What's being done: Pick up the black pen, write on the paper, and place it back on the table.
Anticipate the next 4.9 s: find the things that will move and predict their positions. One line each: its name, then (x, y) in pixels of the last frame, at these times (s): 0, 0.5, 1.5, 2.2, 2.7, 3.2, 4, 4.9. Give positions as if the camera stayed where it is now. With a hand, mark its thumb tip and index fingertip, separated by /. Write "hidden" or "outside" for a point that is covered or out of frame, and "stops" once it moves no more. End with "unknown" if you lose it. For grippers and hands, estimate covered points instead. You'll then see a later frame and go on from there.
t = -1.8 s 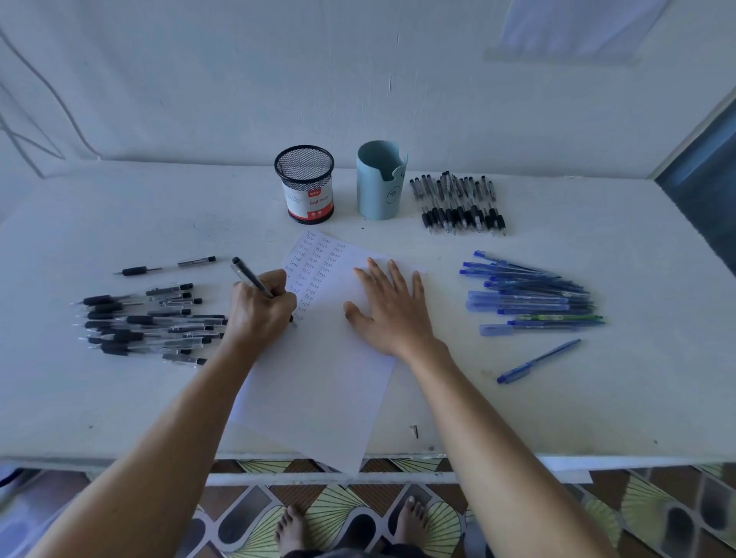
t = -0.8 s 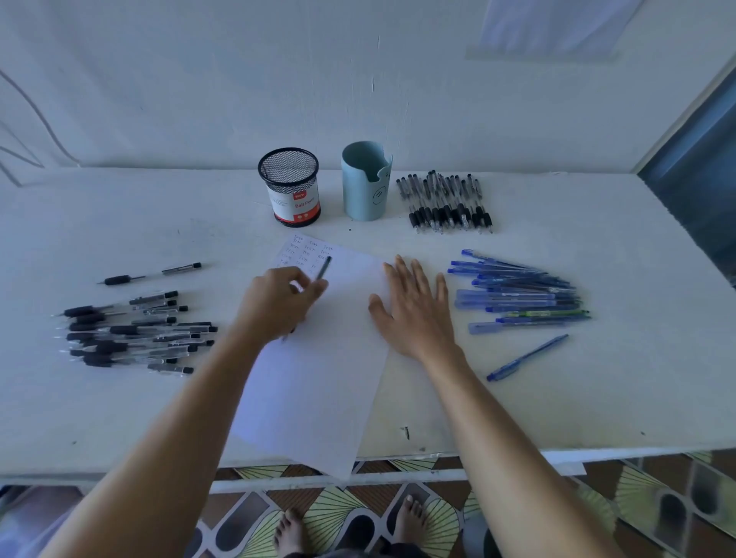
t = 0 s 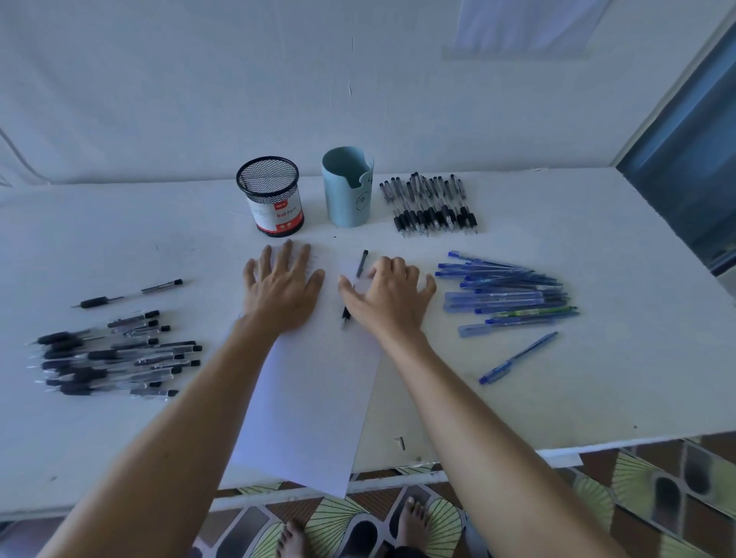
black pen with clear barrel: (354, 289) (394, 258) hidden (472, 206) stops
black pen with clear barrel: (129, 293) (129, 293) (129, 293) (129, 293) (178, 270) (219, 300) (214, 314) (223, 313)
left hand: (317, 270)/(305, 245) (318, 270)/(305, 245) (318, 270)/(305, 245) (190, 277)/(185, 251) (200, 257)/(190, 250) (196, 265)/(235, 285) (258, 323)/(236, 328) (248, 334)/(231, 330)
right hand: (345, 278)/(373, 277) (398, 241)/(396, 243) (429, 206)/(441, 195) (337, 298)/(345, 265) (339, 299)/(346, 265) (335, 303)/(348, 265) stops

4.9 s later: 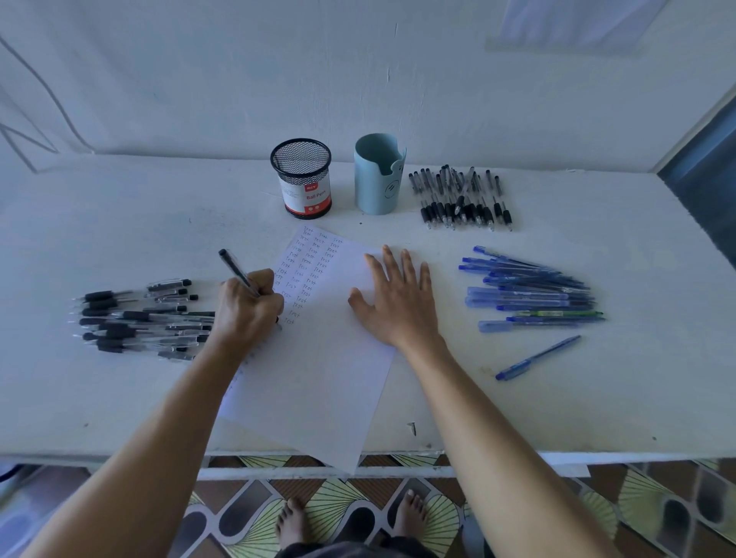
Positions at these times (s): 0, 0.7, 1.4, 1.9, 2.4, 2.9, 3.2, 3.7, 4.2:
black pen with clear barrel: (250, 286) (254, 290) (256, 278) (277, 284) (347, 278) (357, 280) (368, 264) (463, 223) (497, 197)
left hand: (272, 309)/(256, 304) (276, 311)/(259, 305) (260, 250)/(270, 261) (277, 251)/(289, 275) (360, 257)/(343, 266) (327, 255)/(317, 228) stops
right hand: (356, 288)/(371, 250) (356, 289)/(371, 250) (356, 288)/(372, 251) (356, 288)/(372, 251) (377, 279)/(380, 249) (342, 286)/(377, 272) (371, 269)/(374, 275) (470, 205)/(468, 210) (497, 193)/(497, 200)

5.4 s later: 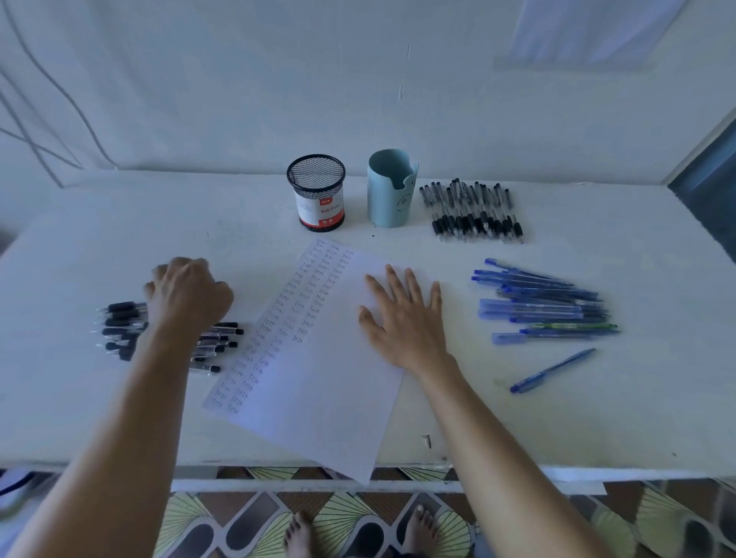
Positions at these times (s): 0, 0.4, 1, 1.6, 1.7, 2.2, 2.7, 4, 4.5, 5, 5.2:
black pen with clear barrel: hidden (191, 270) (276, 285) (278, 283) (279, 282) (270, 284) (275, 287) (260, 282) (310, 289) (371, 288) (377, 289)
white sheet of paper with writing: (322, 357) (322, 357) (327, 354) (335, 338) (347, 343) stops
left hand: (209, 291)/(205, 277) (212, 262)/(210, 252) (257, 240)/(281, 261) (323, 272)/(309, 280) (320, 278)/(304, 281) (293, 308)/(286, 305) (294, 309)/(289, 307) (293, 298)/(285, 292) (319, 259)/(327, 280) (385, 279)/(364, 271) (339, 255)/(340, 253)
right hand: (364, 307)/(371, 272) (361, 306)/(371, 271) (360, 308)/(376, 268) (366, 301)/(382, 267) (366, 303)/(385, 268) (366, 304)/(386, 269) (367, 304)/(385, 268) (382, 306)/(413, 275) (396, 308)/(404, 274) (404, 297)/(402, 278) (399, 282)/(403, 278)

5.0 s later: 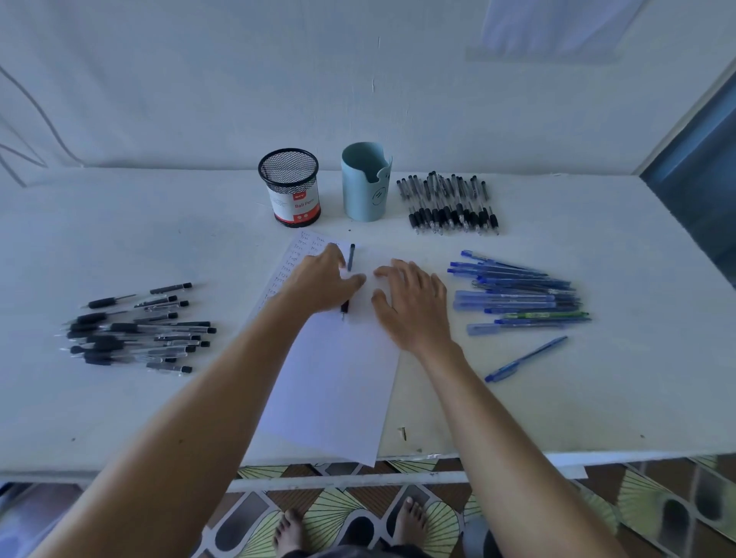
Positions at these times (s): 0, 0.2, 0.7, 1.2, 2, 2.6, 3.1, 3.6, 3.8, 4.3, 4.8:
black pen with clear barrel: (347, 283) (353, 283) (361, 273) (451, 194) hidden hidden hidden hidden hidden hidden hidden
black pen with clear barrel: (137, 296) (137, 296) (137, 296) (137, 296) (137, 296) (137, 296) (192, 261) (255, 290) (260, 290) (278, 274) (258, 290)
left hand: (360, 273)/(340, 266) (313, 250)/(315, 248) (308, 260)/(304, 236) (308, 260)/(304, 237) (307, 261)/(296, 236) (196, 284)/(181, 275) (214, 245)/(215, 239) (238, 236)/(250, 265) (255, 228)/(276, 248) (309, 265)/(287, 276) (293, 293)/(277, 297)
right hand: (380, 290)/(378, 272) (374, 276)/(379, 272) (361, 271)/(366, 273) (451, 217)/(444, 214) (390, 239)/(392, 230) (352, 287)/(370, 257) (349, 301)/(380, 269) (361, 293)/(383, 260) (360, 295)/(381, 259) stops

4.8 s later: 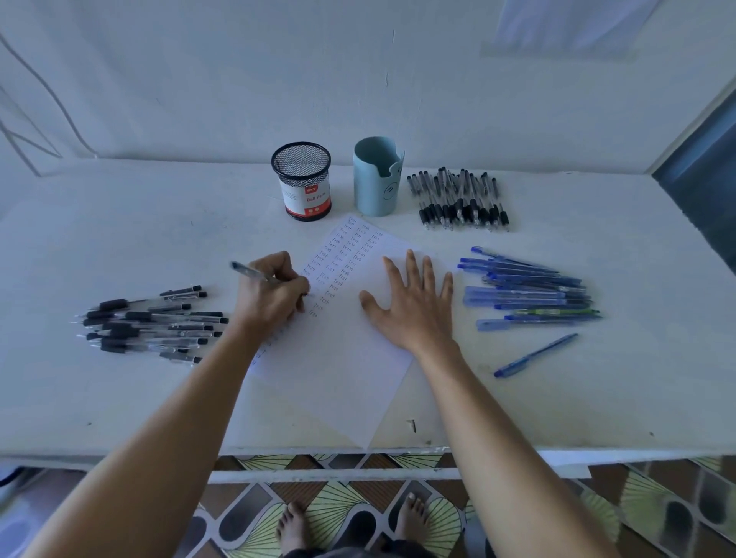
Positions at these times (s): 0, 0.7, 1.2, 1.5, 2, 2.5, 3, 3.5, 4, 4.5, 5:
black pen with clear barrel: (270, 282) (273, 278) (278, 278) (279, 278) (271, 276) (294, 277) (355, 278) (388, 281) (416, 242) (485, 189) hidden
left hand: (305, 286)/(290, 288) (295, 297)/(277, 292) (298, 299)/(279, 293) (299, 300)/(285, 296) (301, 294)/(281, 291) (300, 244)/(310, 262) (363, 269)/(354, 251) (340, 244)/(341, 226) (349, 255)/(341, 227) stops
right hand: (366, 290)/(390, 253) (366, 291)/(390, 254) (366, 292)/(390, 255) (366, 291)/(390, 255) (366, 291)/(390, 255) (388, 278)/(398, 255) (397, 290)/(402, 257) (390, 268)/(401, 261) (416, 243)/(417, 245) (497, 201)/(493, 192) (474, 196)/(476, 191)

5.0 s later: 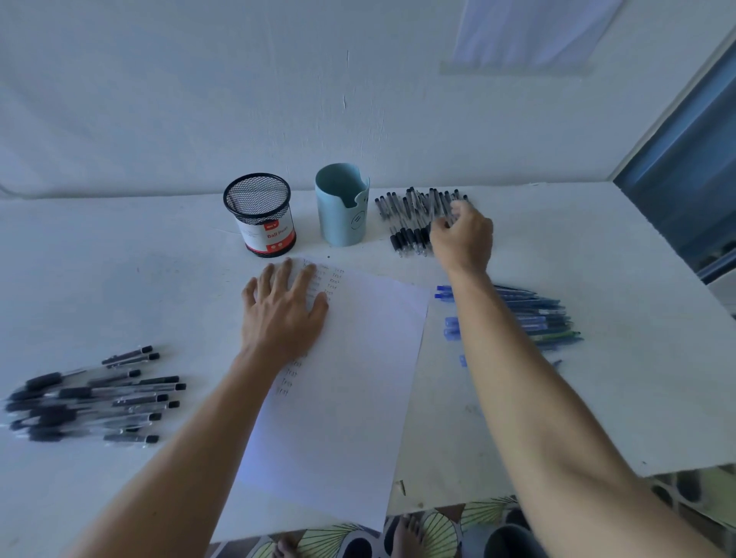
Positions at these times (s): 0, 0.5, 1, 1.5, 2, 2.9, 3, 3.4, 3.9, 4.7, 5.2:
black pen with clear barrel: (86, 367) (86, 367) (86, 367) (118, 346) (229, 334) (243, 336) (244, 337) (245, 324) (217, 354) (230, 353) (234, 356)
left hand: (319, 293)/(308, 263) (274, 286)/(287, 267) (183, 347)/(162, 321) (162, 328)/(166, 321) (210, 271)/(199, 262) (227, 296)/(250, 271) (223, 301)/(266, 284) (268, 307)/(243, 322) (260, 361)/(240, 367) (255, 372)/(233, 369) (262, 372)/(240, 371)
right hand: (445, 220)/(447, 213) (341, 326)/(346, 293) (338, 329)/(347, 291) (345, 331)/(365, 288) (342, 337)/(367, 291) stops

